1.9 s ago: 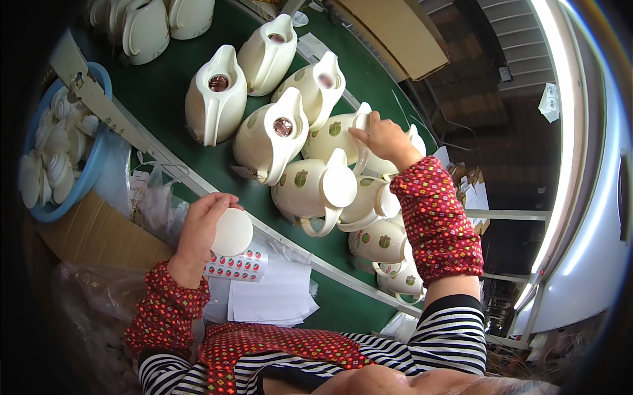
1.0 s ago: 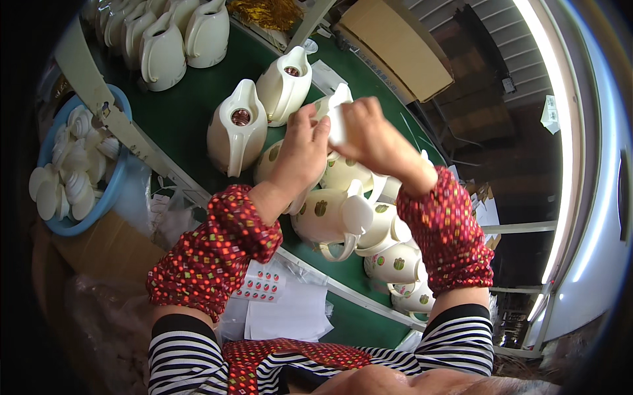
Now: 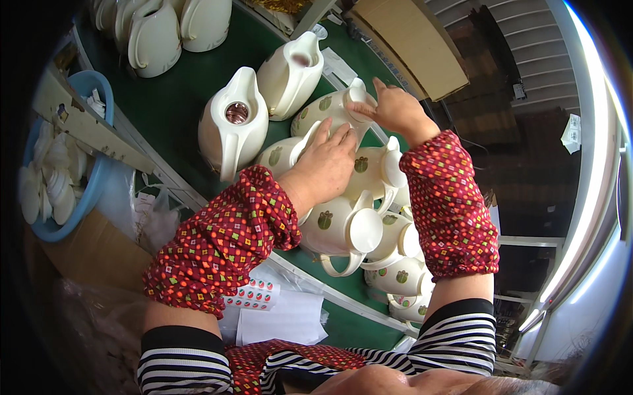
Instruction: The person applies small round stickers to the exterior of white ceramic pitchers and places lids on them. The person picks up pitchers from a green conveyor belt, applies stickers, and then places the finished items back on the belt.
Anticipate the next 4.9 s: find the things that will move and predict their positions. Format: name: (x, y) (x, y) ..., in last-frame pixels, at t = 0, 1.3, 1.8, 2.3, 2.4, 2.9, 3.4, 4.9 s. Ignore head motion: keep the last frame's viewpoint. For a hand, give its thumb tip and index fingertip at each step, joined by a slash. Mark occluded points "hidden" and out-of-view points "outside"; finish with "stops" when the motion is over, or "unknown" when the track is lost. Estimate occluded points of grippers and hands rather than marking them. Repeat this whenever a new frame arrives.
round white screw lid: (357, 105) (360, 109) (358, 109) (374, 120) stops
round white screw lid: hidden hidden hidden hidden hidden (93, 106) (111, 190) (263, 113)
left hand: (346, 170)/(351, 143) (347, 172)/(352, 146) (346, 175)/(353, 148) (286, 190)/(283, 167) (154, 181)/(138, 160) (82, 165)/(69, 138) (78, 157)/(66, 132) (183, 259)/(226, 238)
right hand: (362, 123)/(365, 87) (358, 117)/(370, 97) (349, 117)/(375, 103) (326, 105)/(353, 97) (257, 140)/(269, 122) (100, 130)/(95, 114) (151, 194)/(124, 167) (275, 125)/(263, 86)

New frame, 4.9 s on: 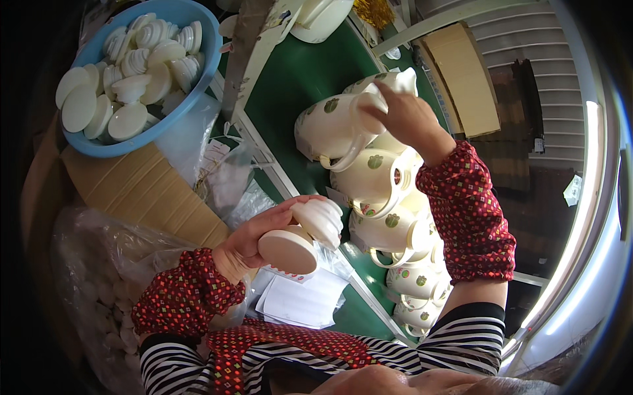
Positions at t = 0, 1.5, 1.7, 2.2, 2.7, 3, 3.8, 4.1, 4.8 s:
round white screw lid: (371, 111) (381, 125) stops
round white screw lid: (318, 221) (371, 238) (395, 228) (411, 182) (409, 183) (407, 182) (418, 191) stops
round white screw lid: (288, 252) (340, 253) (359, 245) (335, 199) (335, 199) (335, 199) (369, 212) (406, 168) (413, 100)
left hand: (291, 208)/(323, 200) (361, 229)/(370, 220) (381, 229)/(386, 216) (369, 227)/(362, 217) (366, 229)/(361, 221) (367, 229)/(361, 221) (370, 187)/(382, 192) (395, 145)/(402, 143) (391, 157)/(398, 131)
right hand: (372, 123)/(368, 88) (372, 247)/(364, 209) (386, 242)/(403, 193) (404, 200)/(405, 162) (403, 193)/(411, 166) (405, 204)/(406, 167) (394, 208)/(409, 168) (405, 185)/(421, 145) (412, 114)/(410, 81)

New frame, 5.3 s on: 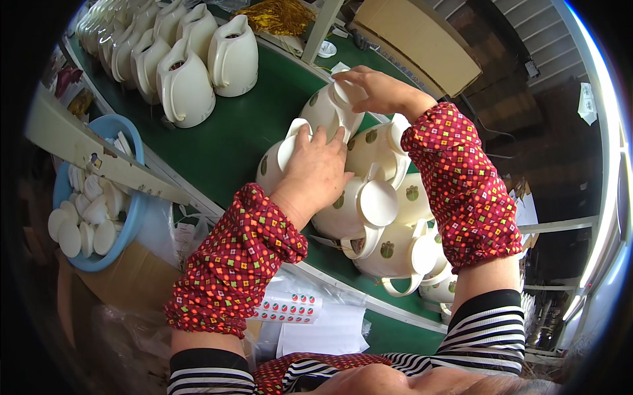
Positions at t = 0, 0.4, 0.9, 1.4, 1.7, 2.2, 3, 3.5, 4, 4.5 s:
round white screw lid: (349, 93) (349, 93) (346, 94) (347, 98) (342, 88) (335, 110) hidden hidden hidden hidden
sheet of red and green stickers: (285, 306) (285, 306) (285, 306) (285, 306) (285, 306) (285, 306) (277, 266) outside outside hidden
left hand: (347, 173)/(340, 145) (347, 175)/(338, 151) (345, 178)/(335, 159) (346, 179)/(335, 165) (345, 180)/(334, 168) (324, 162)/(333, 145) outside outside unknown
right hand: (355, 109)/(335, 76) (341, 104)/(342, 73) (342, 100)/(351, 74) (341, 114)/(345, 78) (331, 94)/(358, 88) (335, 101)/(363, 86) (292, 276)/(300, 261) outside outside unknown

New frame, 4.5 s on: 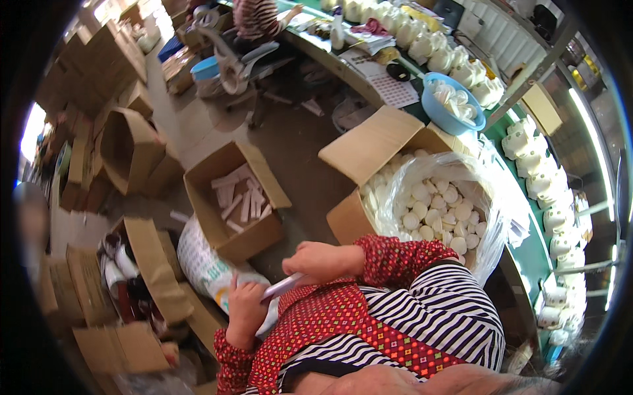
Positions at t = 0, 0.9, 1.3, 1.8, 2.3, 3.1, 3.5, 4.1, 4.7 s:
sheet of red and green stickers: (281, 287) (342, 37) (379, 24) (423, 31) (441, 39) (436, 26) (451, 69) (463, 74) (463, 74)
white pitcher with green motifs: (483, 95) (483, 95) (483, 95) (483, 95) (483, 95) (483, 95) (483, 95) (483, 96) (463, 64)
small round red and green sticker: hidden hidden hidden hidden hidden (447, 36) (481, 64) (482, 87) (485, 49)
small round red and green sticker: hidden hidden hidden hidden hidden hidden (496, 66) (496, 59) (497, 52)
small round red and green sticker: hidden hidden hidden hidden hidden hidden (505, 69) (506, 62) (506, 55)
left hand: (272, 294)/(266, 286) (321, 40)/(320, 36) (361, 28)/(361, 23) (423, 38)/(421, 40) (441, 43)/(438, 45) (440, 38)/(439, 41) (455, 76)/(452, 79) (482, 100)/(490, 94) (467, 48)/(470, 53)
right hand: (297, 276)/(293, 265) (372, 78)/(378, 75) (389, 36)/(390, 33) (436, 42)/(438, 40) (462, 50)/(466, 42) (445, 43)/(457, 31) (481, 68)/(503, 67) (479, 92)/(501, 92) (484, 53)/(507, 53)

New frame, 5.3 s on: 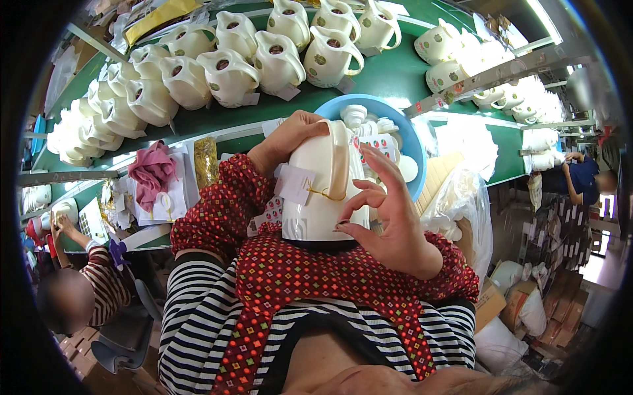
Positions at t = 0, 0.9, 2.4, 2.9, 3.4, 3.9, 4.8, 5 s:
white pitcher with green motifs: (321, 188) (325, 167) (423, 69) stops
white pitcher with green motifs: (377, 29) (377, 29) (391, 17) (333, 175) (326, 193) (327, 192) (394, 29) (394, 36)
small round red and green sticker: (341, 225) (345, 209) hidden hidden hidden hidden hidden hidden
small round red and green sticker: hidden hidden hidden (379, 199) (341, 232) (342, 225) hidden hidden
small round red and green sticker: (357, 144) hidden hidden (396, 146) hidden hidden hidden hidden
left hand: (332, 124)/(335, 139) (322, 107)/(322, 116) (388, 14)/(382, 1) (344, 123)/(350, 136) (335, 137)/(343, 146) (338, 135)/(343, 147) (394, 28)/(394, 18) (391, 39)/(392, 15)
right hand: (346, 225)/(361, 154) (347, 214)/(398, 137) (427, 181)/(452, 159) (380, 203)/(399, 146) (343, 234)/(368, 162) (329, 236)/(382, 157) (402, 203)/(423, 179) (402, 200)/(418, 178)

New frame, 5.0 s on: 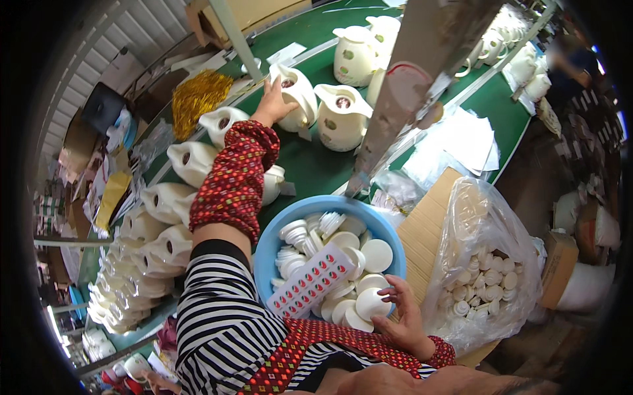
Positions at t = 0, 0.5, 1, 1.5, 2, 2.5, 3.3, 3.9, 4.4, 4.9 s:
sheet of red and green stickers: (312, 282) (312, 282) (312, 282) (312, 282) (312, 282) (312, 282) (309, 284) (315, 289) (280, 387) outside
white pitcher with green motifs: (270, 184) (258, 176) (244, 265) (294, 339) (289, 345) (266, 317) (307, 136) (306, 144) stops
small round red and green sticker: hidden hidden (338, 381) (296, 389) (290, 389) (288, 352) hidden hidden hidden hidden
left hand: (294, 104)/(278, 77) (251, 161)/(249, 147) (181, 212)/(200, 211) (288, 301)/(295, 300) (288, 308)/(290, 306) (249, 275)/(237, 278) (332, 146)/(338, 124) (319, 294)/(311, 271) (293, 358)/(301, 354) (229, 380)/(212, 366)
right hand: (370, 320)/(386, 281) (367, 322)/(369, 317) (336, 381)/(338, 380) outside/(297, 388) (297, 392)/(289, 384) (299, 372)/(306, 321) (348, 282)/(346, 255) (336, 285)/(327, 264) (304, 359)/(307, 348) (297, 379)/(294, 371)

